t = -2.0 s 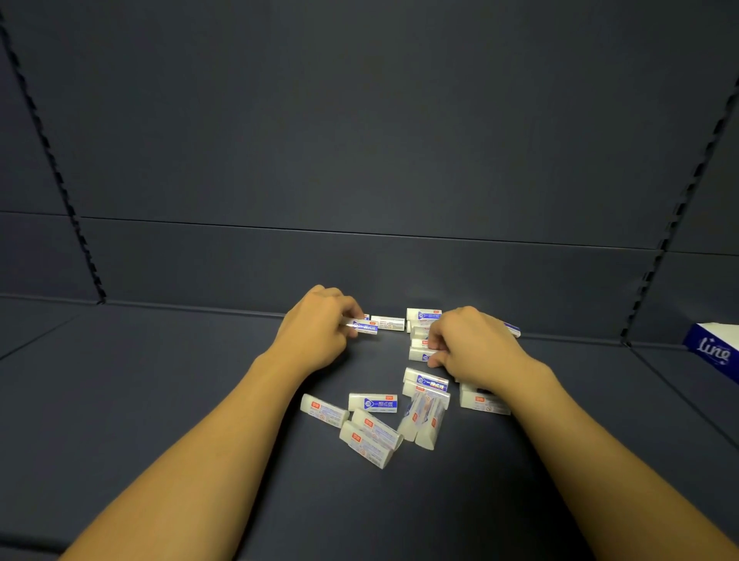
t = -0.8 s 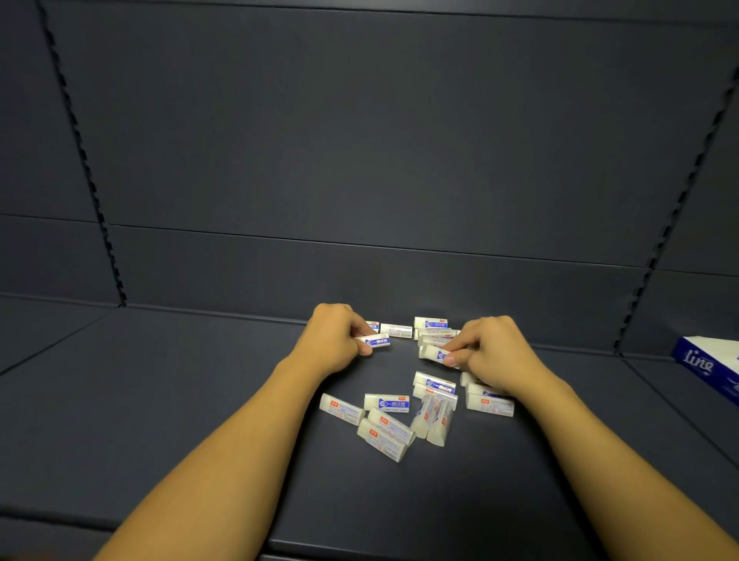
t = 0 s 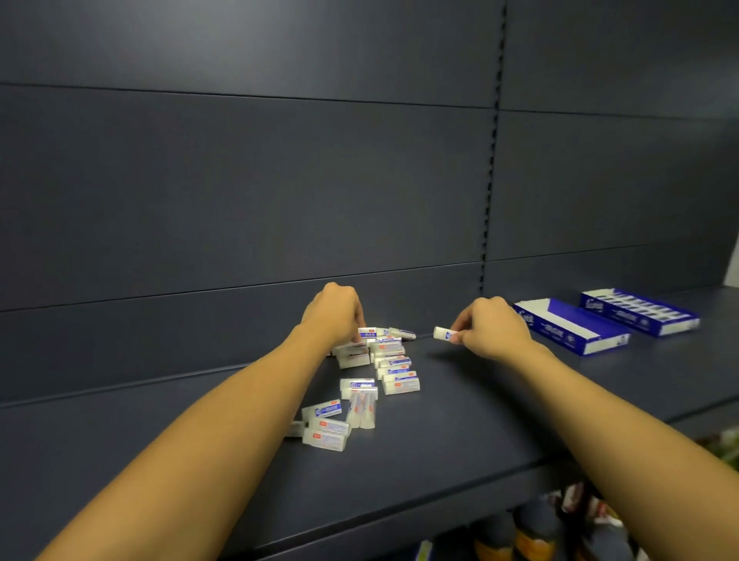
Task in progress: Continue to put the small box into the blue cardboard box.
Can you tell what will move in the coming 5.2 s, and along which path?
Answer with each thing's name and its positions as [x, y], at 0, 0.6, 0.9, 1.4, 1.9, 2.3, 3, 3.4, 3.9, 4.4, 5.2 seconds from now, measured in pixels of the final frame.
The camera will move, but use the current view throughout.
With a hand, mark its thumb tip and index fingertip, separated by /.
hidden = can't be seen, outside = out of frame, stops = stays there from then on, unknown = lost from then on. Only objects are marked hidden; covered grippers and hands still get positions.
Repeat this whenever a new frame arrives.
small white and blue box: [365, 333] [495, 336] [544, 343] [568, 324] [557, 292] [551, 293] [536, 304] [533, 313] [530, 314] [529, 315] [535, 313]
small white and blue box: [446, 334] [590, 340] [641, 350] [649, 330] [615, 296] [585, 290] [558, 297] [563, 293] [551, 291] [539, 303] [539, 310]
left hand: [354, 338]/[359, 331] [486, 346]/[486, 334] [529, 351]/[529, 341] [557, 333]/[557, 326] [545, 301]/[548, 297] [543, 298]/[539, 294] [527, 308]/[527, 304] [518, 310]/[519, 309] [513, 309]/[513, 307] [512, 311]/[511, 310] [512, 309]/[517, 306]
right hand: [451, 336]/[453, 332] [603, 347]/[608, 342] [655, 355]/[661, 344] [660, 331]/[655, 323] [626, 295]/[621, 293] [592, 291]/[589, 289] [563, 301]/[564, 300] [565, 296]/[572, 295] [557, 292]/[555, 289] [544, 300]/[540, 299] [550, 298]/[541, 296]

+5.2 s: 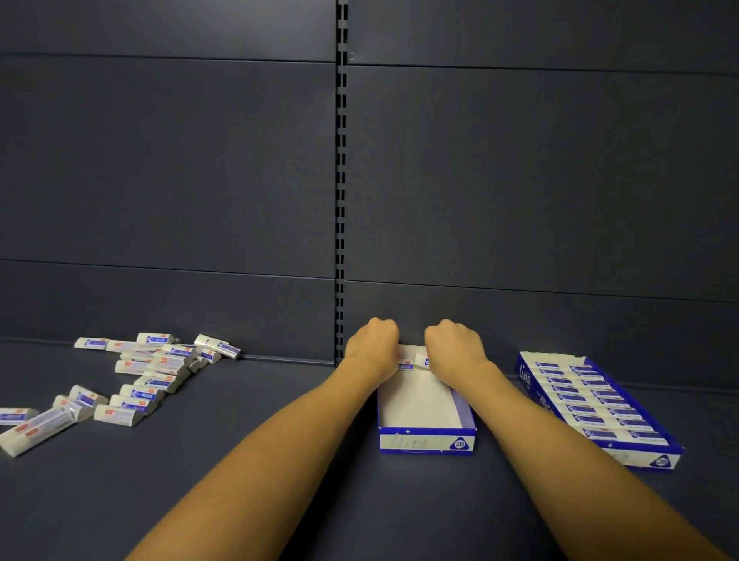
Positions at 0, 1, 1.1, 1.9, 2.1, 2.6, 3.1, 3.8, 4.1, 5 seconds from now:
left hand: [380, 351]/[385, 349] [385, 353]/[383, 354] [384, 352]/[383, 355] [389, 354]/[387, 360] [377, 340]/[385, 347] [319, 360]/[311, 368] [255, 403]/[243, 402] outside outside outside/[6, 345]
right hand: [442, 348]/[436, 343] [436, 356]/[434, 349] [426, 359]/[425, 353] [429, 343]/[419, 342] [454, 327]/[443, 328] [469, 351]/[464, 346] [420, 396]/[415, 376] [199, 437]/[218, 400] [106, 444]/[133, 411] [117, 342]/[127, 319]

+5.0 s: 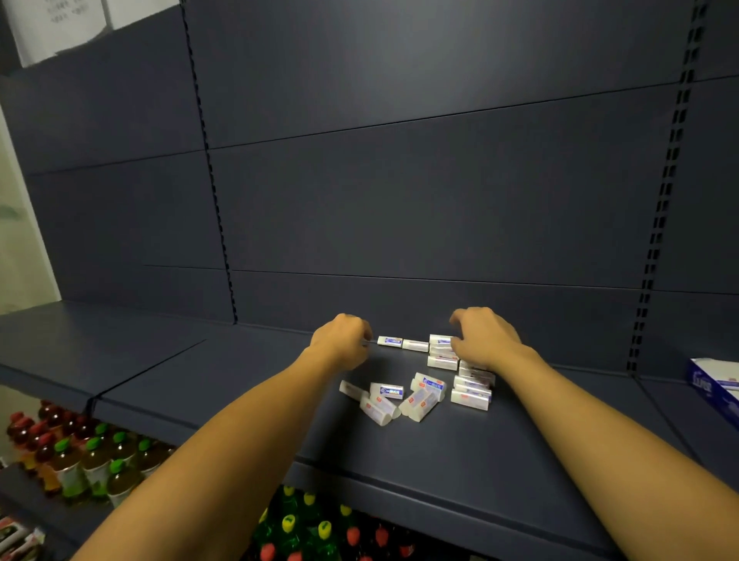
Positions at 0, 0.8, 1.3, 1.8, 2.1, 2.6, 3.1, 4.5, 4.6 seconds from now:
small white and blue box: [390, 341] [390, 341] [394, 343] [389, 329] [386, 326] [390, 317] [459, 319] [730, 354] [728, 348]
small white and blue box: [387, 391] [387, 391] [387, 391] [387, 391] [385, 389] [417, 336] [487, 351] outside outside
left hand: [363, 343]/[368, 336] [378, 332]/[385, 328] [389, 341]/[394, 334] [379, 329]/[385, 323] [377, 327]/[382, 321] [379, 319]/[384, 313] [446, 316]/[451, 314] [724, 353]/[721, 347] [725, 348]/[726, 344]
right hand: [458, 338]/[453, 321] [413, 336]/[413, 323] [396, 363]/[393, 353] [384, 382]/[385, 372] [386, 393]/[383, 387] [421, 343]/[416, 333] [489, 356]/[492, 350] outside outside

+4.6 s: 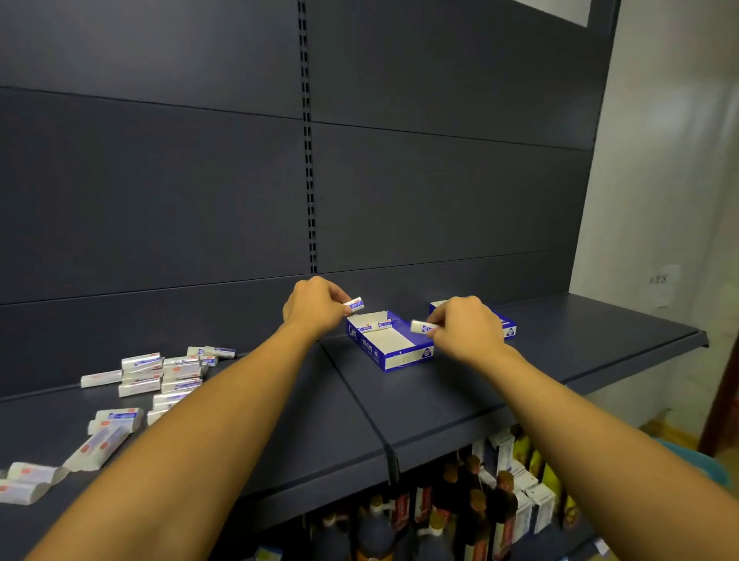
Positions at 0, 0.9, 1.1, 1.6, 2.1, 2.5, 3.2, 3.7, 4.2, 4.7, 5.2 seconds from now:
small white and blue box: [352, 305] [368, 304] [370, 311] [368, 322] [365, 328] stops
small white and blue box: [424, 327] [397, 309] [393, 309] [385, 319] [386, 321] [387, 322] [383, 324] [383, 326] [384, 325] [382, 317] [382, 330]
left hand: [348, 306]/[349, 303] [362, 307]/[361, 303] [366, 313]/[364, 311] [363, 325]/[364, 321] [354, 327]/[356, 324] [355, 329]/[354, 327] [357, 331]/[352, 329] [360, 335]/[359, 329] [363, 336]/[358, 332] [354, 323]/[353, 318] [346, 323]/[352, 319]
right hand: [434, 328]/[430, 320] [401, 310]/[398, 307] [397, 310]/[394, 307] [389, 322]/[386, 316] [390, 322]/[388, 314] [390, 322]/[389, 317] [387, 325]/[383, 322] [387, 325]/[384, 322] [386, 325]/[384, 322] [384, 319]/[381, 315] [385, 324]/[383, 325]

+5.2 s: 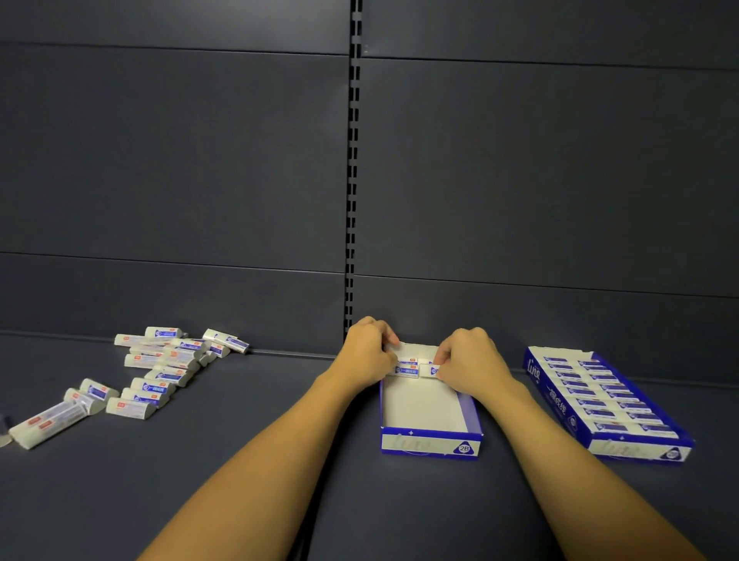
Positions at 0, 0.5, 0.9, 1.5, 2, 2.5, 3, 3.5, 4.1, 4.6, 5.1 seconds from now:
left hand: [382, 348]/[392, 344] [383, 347]/[394, 343] [382, 347]/[394, 341] [388, 351]/[398, 352] [370, 329]/[371, 325] [263, 354]/[252, 348] [86, 414]/[84, 376] outside [18, 379]/[43, 368] [72, 373]/[87, 371] [90, 384]/[105, 384]
right hand: [440, 363]/[437, 363] [437, 366]/[436, 362] [435, 366]/[440, 359] [432, 367]/[437, 359] [452, 329]/[446, 327] [379, 342]/[376, 330] [251, 397]/[264, 365] [149, 431]/[163, 400] [142, 372]/[140, 344] [150, 374]/[142, 361] [174, 381]/[162, 377]

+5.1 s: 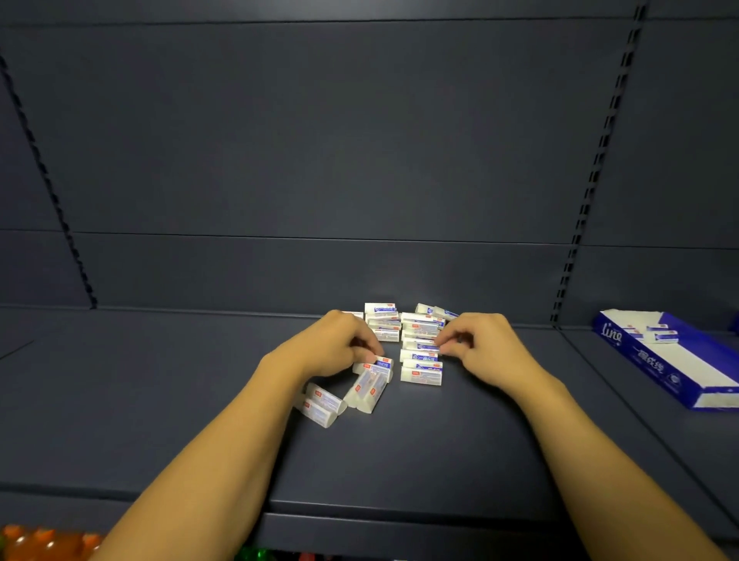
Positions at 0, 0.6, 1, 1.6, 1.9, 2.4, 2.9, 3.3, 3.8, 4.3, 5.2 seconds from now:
small white and blue box: [379, 362] [370, 326] [369, 329] [367, 329] [378, 313] [429, 333] [539, 359] [641, 382] [689, 362] [671, 321] [634, 339]
small white and blue box: [423, 364] [420, 366] [416, 366] [418, 357] [438, 338] [507, 351] [674, 393] outside outside [736, 331] [660, 320]
left hand: [371, 355]/[383, 354] [358, 325]/[368, 320] [357, 326]/[368, 320] [358, 328]/[365, 321] [361, 314]/[371, 307] [411, 327]/[427, 327] [524, 351]/[536, 347] [625, 373]/[633, 370] [685, 356]/[675, 351] [664, 321]/[664, 318] [626, 334]/[631, 334]
right hand: [444, 350]/[437, 347] [431, 363]/[428, 365] [424, 372]/[422, 364] [435, 353]/[434, 350] [456, 332]/[446, 336] [526, 352]/[508, 343] [717, 398]/[690, 395] outside outside outside [675, 318]/[669, 313]

